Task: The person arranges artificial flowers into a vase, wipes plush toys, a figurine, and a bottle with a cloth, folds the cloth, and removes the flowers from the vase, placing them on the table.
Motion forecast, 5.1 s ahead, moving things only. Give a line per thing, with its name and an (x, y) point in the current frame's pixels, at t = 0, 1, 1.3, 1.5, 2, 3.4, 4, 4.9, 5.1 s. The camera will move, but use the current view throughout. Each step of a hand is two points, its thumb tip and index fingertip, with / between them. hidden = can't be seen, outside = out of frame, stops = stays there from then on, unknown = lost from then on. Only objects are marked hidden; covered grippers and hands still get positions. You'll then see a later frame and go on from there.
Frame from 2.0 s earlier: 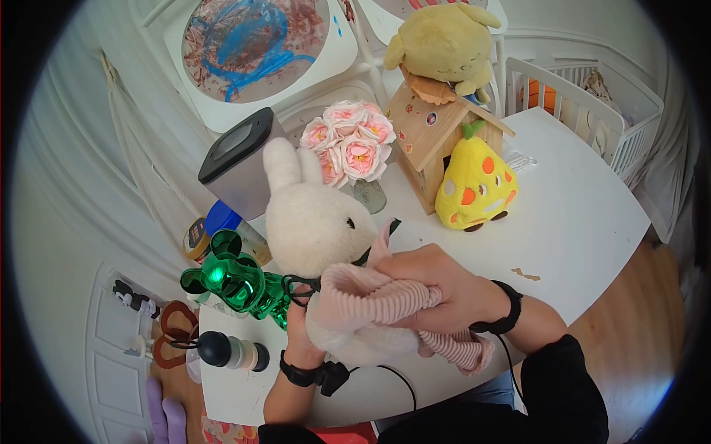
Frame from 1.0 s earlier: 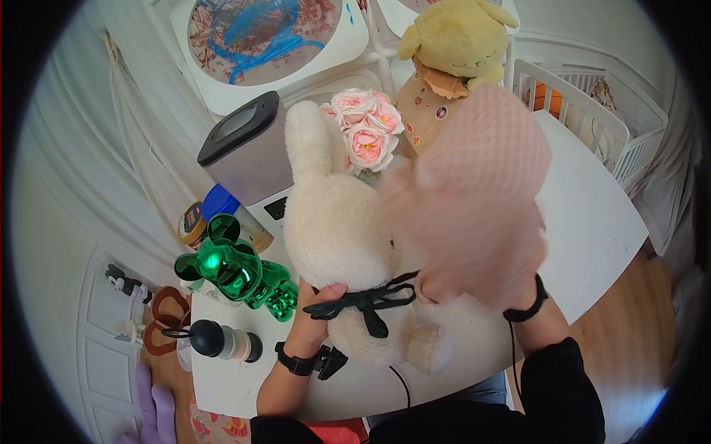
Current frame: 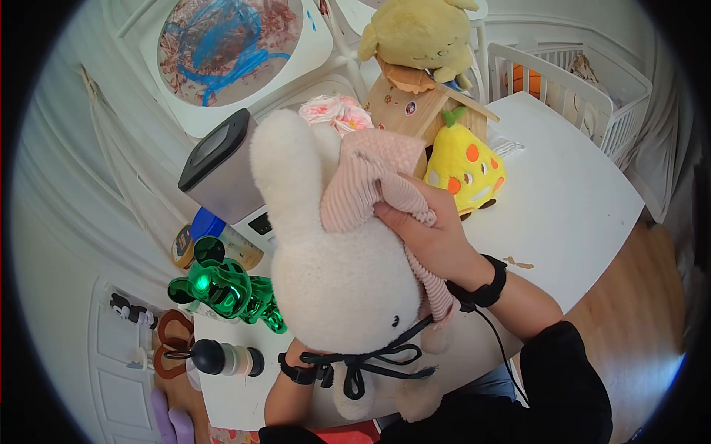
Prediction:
white plush rabbit with dark ribbon: (349, 300) (265, 302) (264, 309) (259, 309) (267, 307) (231, 294) (249, 278) (254, 268) (271, 270)
pink ribbed cloth: (383, 194) (379, 213) (367, 299) (371, 298) (387, 320) (376, 220) (343, 275) (376, 266) (338, 295)
left hand: (356, 332)/(334, 268) (323, 326)/(285, 263) (314, 324)/(271, 263) (307, 321)/(261, 260) (297, 311)/(246, 253) (243, 309)/(185, 271) (280, 304)/(251, 286) (278, 289)/(239, 277) (292, 292)/(235, 283)
right hand: (375, 221)/(360, 190) (365, 229)/(354, 207) (358, 298)/(343, 299) (352, 272)/(337, 290) (344, 305)/(354, 296) (376, 189)/(371, 211) (334, 278)/(335, 260) (361, 287)/(344, 244) (332, 336)/(307, 293)

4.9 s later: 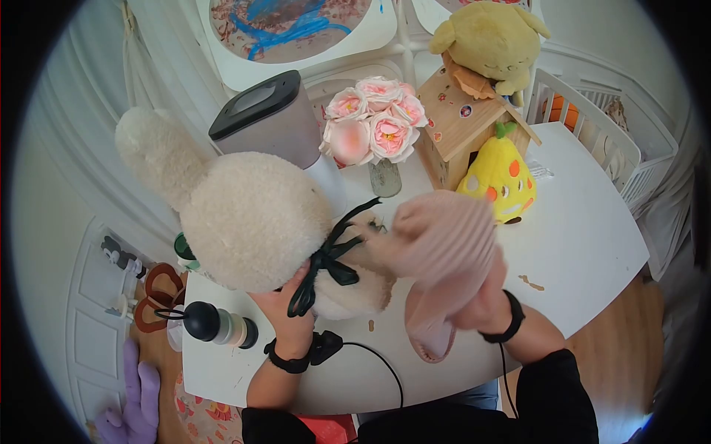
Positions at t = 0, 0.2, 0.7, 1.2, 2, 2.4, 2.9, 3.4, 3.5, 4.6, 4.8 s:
white plush rabbit with dark ribbon: (280, 235) (300, 241) (322, 242) (353, 225) (354, 245) (318, 249) (357, 264) (337, 328) (334, 336) (370, 287) (369, 287)
pink ribbed cloth: (442, 255) (380, 279) (465, 245) (406, 273) (424, 236) (398, 263) (445, 242) (410, 267) (413, 269) (420, 313) (419, 315)
left hand: (304, 263)/(260, 242) (319, 268)/(257, 248) (338, 286)/(299, 248) (398, 280)/(360, 219) (368, 287)/(326, 232) (325, 283)/(326, 259) (340, 280)/(326, 246) (380, 290)/(365, 240) (385, 293)/(370, 243) (392, 307)/(383, 260) (389, 306)/(382, 256)
right hand: (425, 274)/(410, 227) (360, 321)/(351, 272) (469, 243)/(492, 173) (400, 285)/(422, 180) (424, 205)/(414, 173) (378, 301)/(392, 201) (453, 220)/(446, 179) (377, 334)/(343, 294) (380, 337)/(338, 308) (394, 373)/(385, 319) (397, 369)/(387, 309)

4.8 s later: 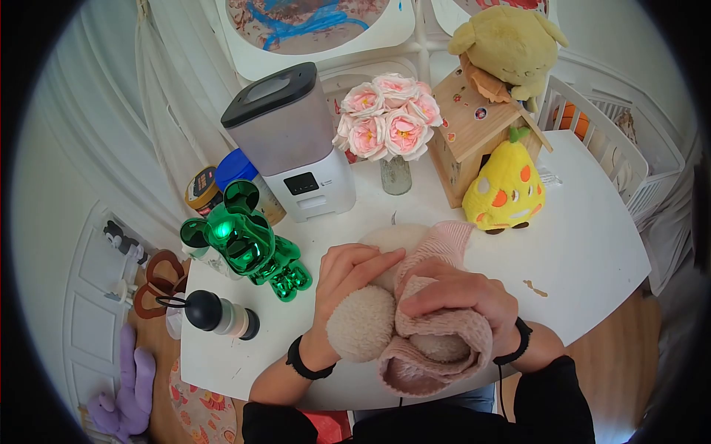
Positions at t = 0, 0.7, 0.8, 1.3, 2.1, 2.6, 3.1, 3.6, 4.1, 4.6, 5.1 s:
white plush rabbit with dark ribbon: (380, 283) (392, 240) (394, 238) (371, 244) (371, 280) (402, 300) (341, 275) (374, 307) (353, 248) (366, 265) (323, 241)
pink ribbed cloth: (433, 313) (375, 309) (382, 313) (480, 238) (398, 277) (402, 276) (393, 266) (401, 300) (393, 247) (396, 279) (459, 229)
left hand: (398, 303)/(395, 253) (387, 280)/(380, 235) (383, 280)/(378, 236) (361, 264)/(345, 233) (365, 284)/(351, 253) (388, 308)/(387, 300) (285, 272)/(324, 235) (339, 282)/(349, 241) (344, 287)/(336, 236) (293, 279)/(307, 239) (203, 288)/(219, 238)
right hand: (408, 367)/(403, 306) (384, 319)/(362, 289) (389, 320)/(372, 293) (540, 172)/(536, 148) (402, 244)/(388, 221) (400, 228)/(389, 240) (412, 253)/(393, 209) (410, 232)/(387, 242) (414, 256)/(411, 200) (430, 238)/(419, 199) (510, 164)/(496, 140)

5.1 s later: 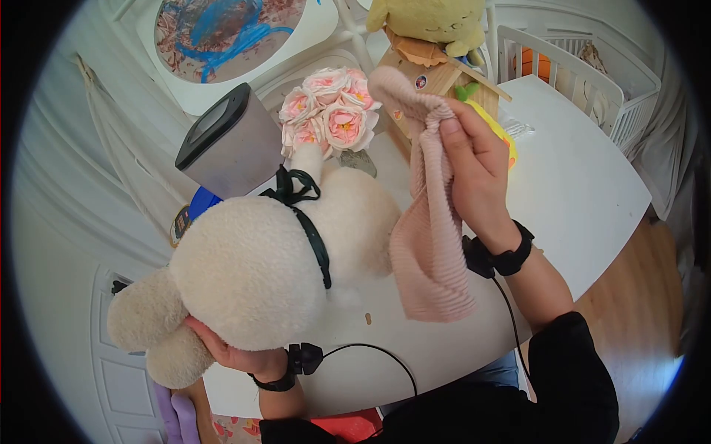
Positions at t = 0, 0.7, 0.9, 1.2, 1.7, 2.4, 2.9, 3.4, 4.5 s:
white plush rabbit with dark ribbon: (283, 255) (310, 252) (316, 248) (321, 277) (376, 329) (646, 80) (523, 57) (507, 63) (510, 67)
pink ribbed cloth: (431, 205) (432, 253) (486, 216) (459, 259) (484, 262) (482, 271) stops
left hand: (186, 324)/(190, 275) (221, 290)/(227, 251) (232, 285)/(253, 244) (219, 294)/(243, 246) (235, 330)/(274, 267) (439, 363)/(436, 311) (422, 374)/(415, 330) (427, 370)/(418, 329) (333, 363)/(348, 371)
right hand: (443, 127)/(423, 106) (384, 168)/(375, 176) (415, 130)/(396, 145) (431, 187)/(426, 195) (479, 337)/(459, 255) (642, 112)/(652, 79) (523, 71)/(534, 47) (510, 80)/(517, 55) (550, 281)/(554, 250)

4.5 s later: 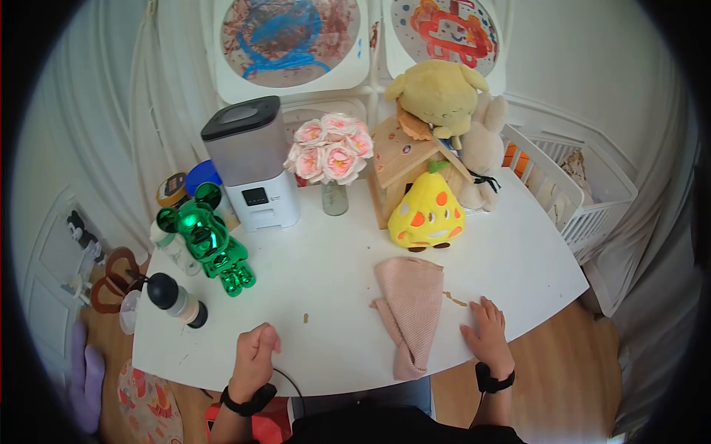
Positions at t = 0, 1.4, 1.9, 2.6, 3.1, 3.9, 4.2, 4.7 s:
pink ribbed cloth: (410, 309) (410, 309) (410, 309) (410, 308) (410, 317) (463, 251) (455, 238) (293, 287)
shiny green bear figurine: (213, 244) (213, 244) (213, 244) (217, 242) (283, 259) (288, 260) (286, 257) (269, 250)
left hand: (274, 330)/(283, 345) (173, 292)/(146, 281) (171, 280)/(134, 263) (213, 231)/(193, 216) (288, 262)/(262, 231) (294, 272)/(258, 224) (288, 269)/(262, 211) (282, 277)/(252, 221)
right hand: (468, 327)/(476, 304) (463, 325)/(472, 304) (463, 324)/(471, 305) (427, 331)/(428, 326) (431, 278)/(432, 278) (506, 167)/(507, 181) (462, 97)/(449, 108) (279, 287)/(287, 234)

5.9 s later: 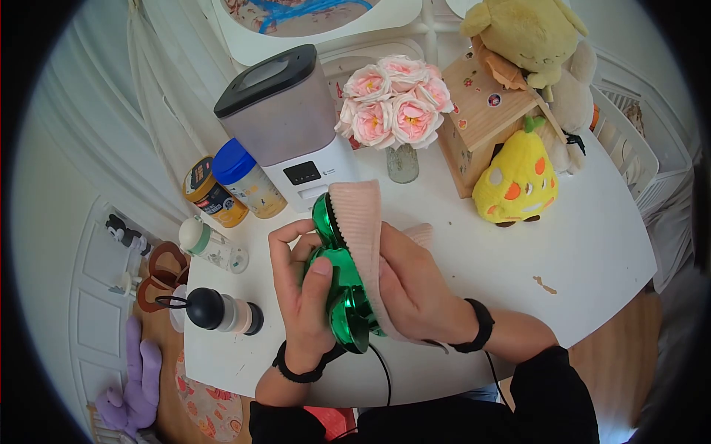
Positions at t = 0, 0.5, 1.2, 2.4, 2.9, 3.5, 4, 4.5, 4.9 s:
pink ribbed cloth: (364, 250) (375, 283) (388, 283) (391, 288) (387, 297) (387, 282) (385, 284) (387, 285) (408, 256)
shiny green bear figurine: (340, 275) (323, 272) (337, 266) (338, 263) (333, 267) (337, 289) (333, 287) (335, 288) (351, 286)
left hand: (323, 257)/(309, 223) (306, 247)/(304, 220) (317, 253)/(308, 220) (321, 254)/(312, 218) (322, 256)/(312, 219) (342, 289)/(326, 230) (342, 290)/(326, 232) (345, 295)/(329, 234) (291, 260)/(327, 233)
right hand: (366, 273)/(348, 233) (333, 379)/(333, 319) (342, 392)/(326, 356) (344, 392)/(328, 352) (340, 383)/(330, 320) (374, 340)/(358, 299) (371, 349)/(352, 306) (367, 347)/(352, 306) (397, 301)/(381, 245)

